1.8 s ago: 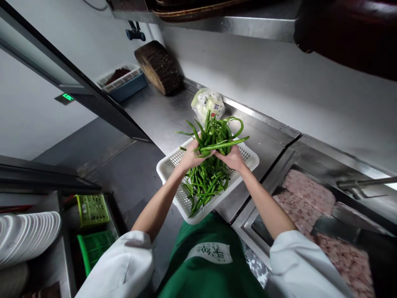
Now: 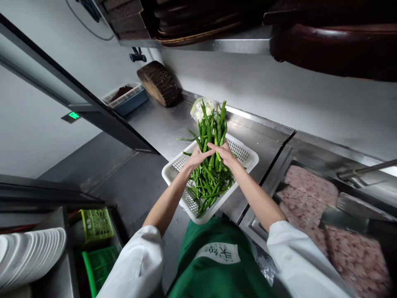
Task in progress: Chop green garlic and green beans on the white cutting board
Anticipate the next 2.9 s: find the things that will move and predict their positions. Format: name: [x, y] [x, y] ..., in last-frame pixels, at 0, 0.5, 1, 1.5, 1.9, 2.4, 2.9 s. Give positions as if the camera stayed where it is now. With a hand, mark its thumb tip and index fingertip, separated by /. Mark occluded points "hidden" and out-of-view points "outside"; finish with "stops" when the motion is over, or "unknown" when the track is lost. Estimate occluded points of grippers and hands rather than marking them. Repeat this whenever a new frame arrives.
bunch of long green peppers: [212, 137] [219, 116] hidden hidden hidden hidden hidden
left hand: [216, 150]/[213, 142] [215, 147]/[213, 130] unknown
right hand: [208, 144]/[213, 132] [204, 138]/[216, 121] unknown

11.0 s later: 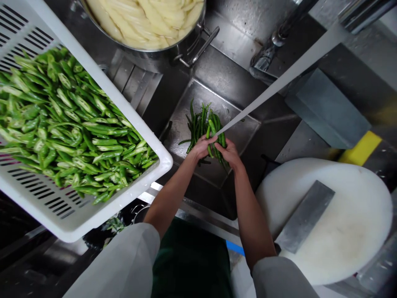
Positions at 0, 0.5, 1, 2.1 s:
bunch of long green peppers: [215, 137] [214, 136] [212, 133] [224, 152]
left hand: [220, 136]/[217, 136] [218, 130]/[215, 134] [213, 132]/[214, 132] [222, 153]/[220, 149]
right hand: [213, 143]/[216, 139] [215, 145]/[216, 145] [214, 146]/[219, 145] [221, 144]/[222, 148]

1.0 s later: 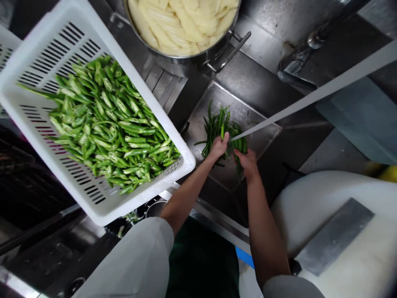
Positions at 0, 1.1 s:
bunch of long green peppers: [230, 137] [242, 156]
left hand: [231, 136]/[232, 135] [241, 157]/[239, 153]
right hand: [231, 149]/[235, 149] [239, 148]/[239, 152]

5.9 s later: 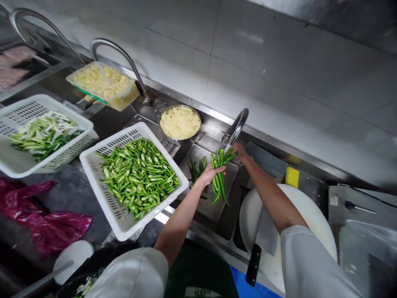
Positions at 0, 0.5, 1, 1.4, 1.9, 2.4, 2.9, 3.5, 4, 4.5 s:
bunch of long green peppers: [220, 171] [216, 175] [212, 178] [272, 221] [306, 249] [317, 247] [318, 247] [318, 247] [318, 247] [313, 233]
black-handled steel cleaver: [265, 234] [265, 234] [271, 228] [332, 267] outside outside outside outside outside outside
right hand: [228, 147]/[227, 145] [247, 156]/[248, 156] [254, 258]/[257, 244] outside/[315, 281] outside/[332, 294] outside outside outside outside outside

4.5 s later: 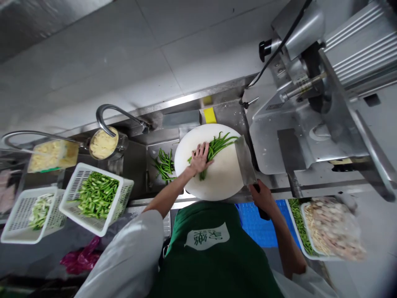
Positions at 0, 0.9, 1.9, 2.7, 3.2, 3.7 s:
left hand: [214, 160]/[209, 144] [203, 161]/[204, 159] [192, 133]/[192, 131] [196, 165]/[199, 161] [203, 145]/[206, 144] [200, 175]/[201, 172]

